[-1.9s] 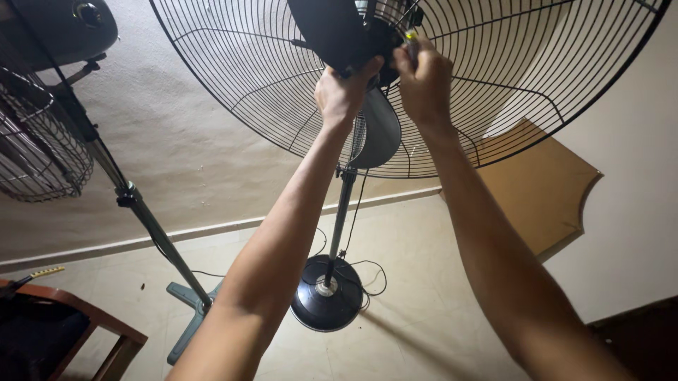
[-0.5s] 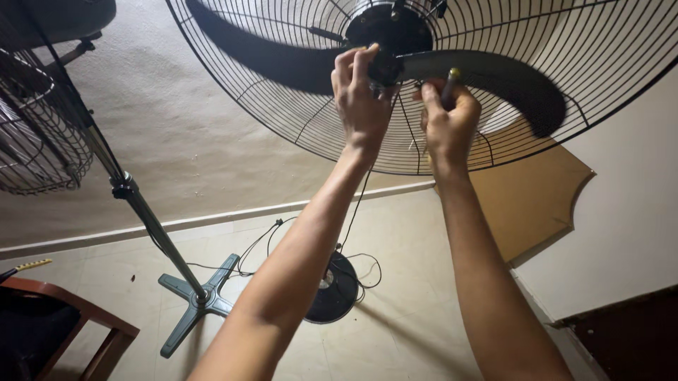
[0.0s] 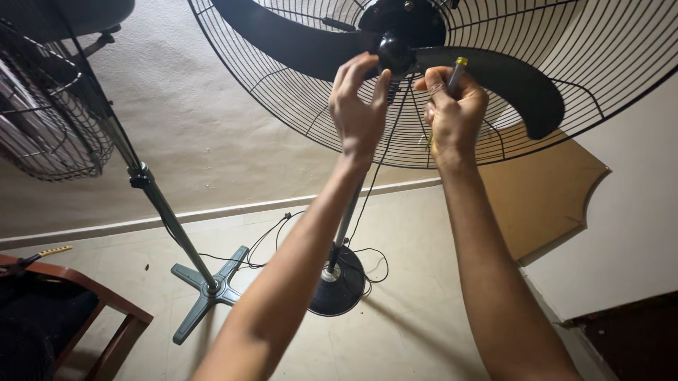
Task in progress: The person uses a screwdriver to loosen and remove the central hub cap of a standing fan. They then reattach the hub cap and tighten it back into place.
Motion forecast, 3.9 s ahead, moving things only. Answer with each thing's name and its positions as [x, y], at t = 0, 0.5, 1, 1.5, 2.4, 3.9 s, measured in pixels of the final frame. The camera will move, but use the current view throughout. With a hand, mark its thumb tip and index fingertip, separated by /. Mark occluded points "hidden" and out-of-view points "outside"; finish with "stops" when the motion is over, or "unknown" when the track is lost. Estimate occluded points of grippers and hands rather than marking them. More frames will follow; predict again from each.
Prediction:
black two-blade fan propeller: [394, 53] [394, 53] [397, 62] [406, 64] [409, 53] [410, 63]
yellow-capped screwdriver: [447, 97] [412, 119] [396, 124] [392, 106] hidden [412, 88]
left hand: [388, 71]/[374, 55] [375, 90]/[385, 94] [361, 22]/[360, 22] [400, 12]/outside [390, 11]/[382, 9] [376, 40]/[372, 46]
right hand: [429, 70]/[427, 77] [388, 101]/[385, 102] [405, 36]/[397, 72] [418, 33]/[405, 56] [398, 43]/[420, 47] [382, 84]/[422, 64]

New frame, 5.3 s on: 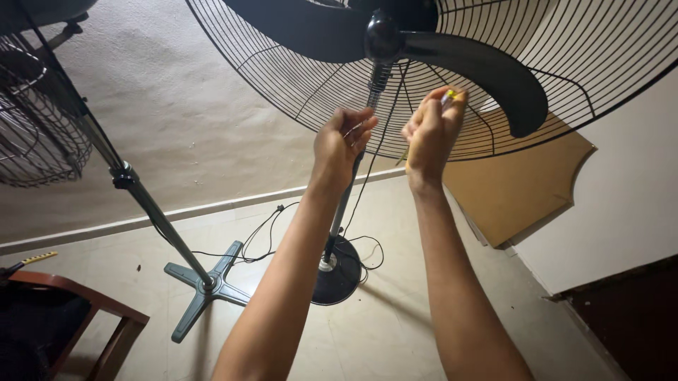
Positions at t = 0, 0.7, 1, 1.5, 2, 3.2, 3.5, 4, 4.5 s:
yellow-capped screwdriver: [432, 119] [274, 222] [198, 272] [96, 380] outside outside outside outside outside
small dark screw: hidden [252, 201] [162, 264] outside outside outside outside outside outside
left hand: [336, 109]/[359, 113] [250, 197]/[251, 202] [151, 260]/[160, 257] outside outside outside outside outside outside
right hand: [429, 102]/[434, 94] [259, 199]/[253, 195] [172, 261]/[167, 255] [67, 378]/outside outside outside outside outside outside

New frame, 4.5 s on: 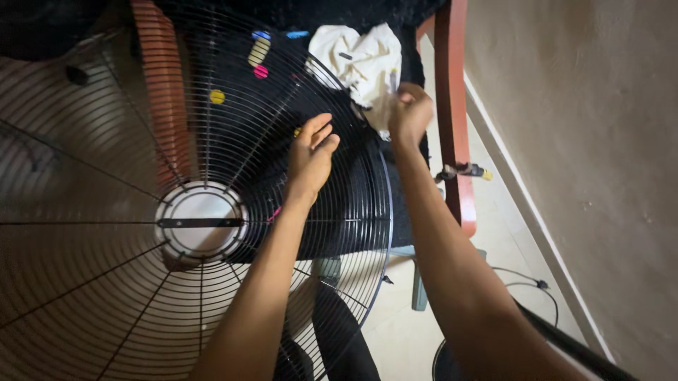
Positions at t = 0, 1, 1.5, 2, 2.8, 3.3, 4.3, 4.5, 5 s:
yellow-capped screwdriver: [393, 91] [312, 136] hidden hidden hidden hidden hidden hidden hidden
left hand: [336, 137]/[330, 115] [158, 202]/[276, 177] outside outside unknown
right hand: [397, 97]/[398, 87] [418, 267]/[367, 235] outside outside unknown

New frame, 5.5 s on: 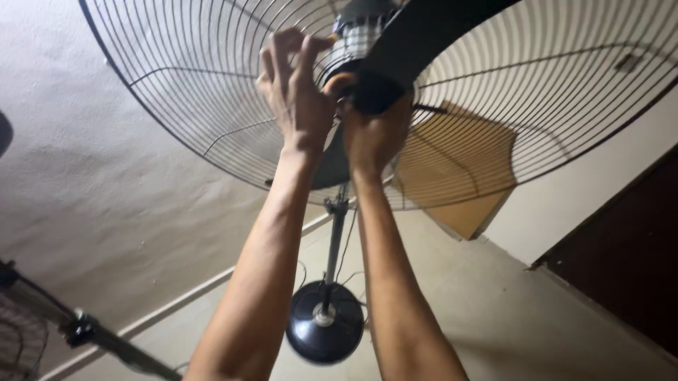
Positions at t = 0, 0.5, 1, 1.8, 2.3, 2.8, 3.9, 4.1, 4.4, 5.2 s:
black two-blade fan propeller: [368, 93] [359, 100] [355, 107] [367, 93] [359, 104] [350, 89] [348, 98] [346, 91] [345, 93] [354, 81]
left hand: [360, 77]/[329, 42] [335, 75]/[314, 34] [336, 99]/[333, 96] [355, 63]/[347, 12] [346, 101]/[340, 39] [340, 106]/[330, 111] [333, 70]/[334, 14] [322, 52]/outside [308, 44]/outside [324, 37]/outside
right hand: [354, 97]/[381, 77] [340, 91]/[380, 85] [347, 86]/[379, 88] [341, 94]/[350, 75] [330, 112]/[373, 90] [368, 109]/[373, 100] [357, 72]/[346, 89] [351, 62]/[345, 67] [346, 66]/[345, 67] [331, 72]/[376, 56]

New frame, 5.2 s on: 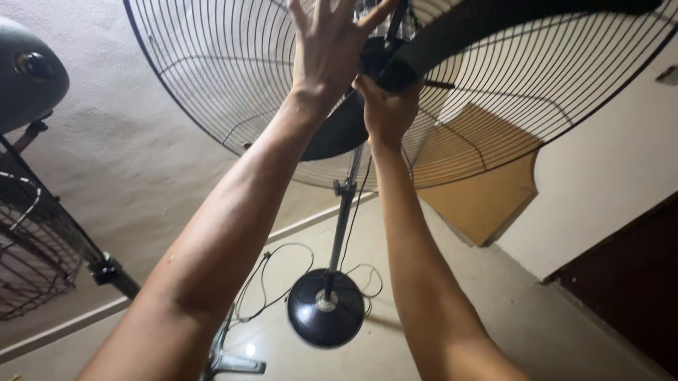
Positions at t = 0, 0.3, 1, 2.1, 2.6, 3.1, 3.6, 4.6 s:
black two-blade fan propeller: [379, 80] [375, 74] [374, 93] [380, 96] [380, 91] [376, 86] [355, 88] [356, 88]
left hand: [352, 36]/outside [352, 60]/[378, 3] [356, 78]/[343, 81] [361, 69]/[342, 80] [361, 65]/[341, 78] [351, 66]/[341, 76] [368, 78]/[344, 90] [347, 72]/[349, 71]
right hand: [357, 70]/[403, 56] [347, 68]/[388, 64] [376, 70]/[374, 93] [366, 82]/[393, 67] [360, 92]/[405, 66] [353, 87]/[405, 67] [377, 113]/[385, 82] [367, 71]/[416, 63]

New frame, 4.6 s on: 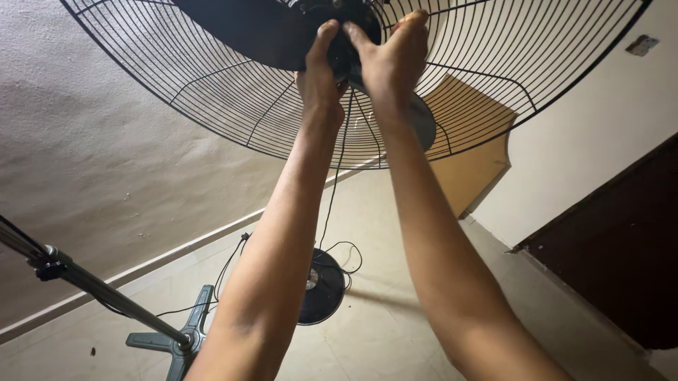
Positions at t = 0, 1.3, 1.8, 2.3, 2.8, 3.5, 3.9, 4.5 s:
left hand: [332, 30]/[334, 31] [337, 30]/[345, 33] [340, 32]/[346, 36] [330, 35]/[346, 44] [325, 40]/[327, 41] [352, 55]/[319, 23] [347, 64]/[330, 30] [316, 85]/[296, 53]
right hand: [353, 32]/[403, 25] [358, 26]/[423, 12] [355, 20]/[428, 3] [357, 26]/[410, 8] [371, 37]/[384, 50] [374, 56]/[362, 58] [352, 79]/[342, 69] [365, 21]/[350, 56]

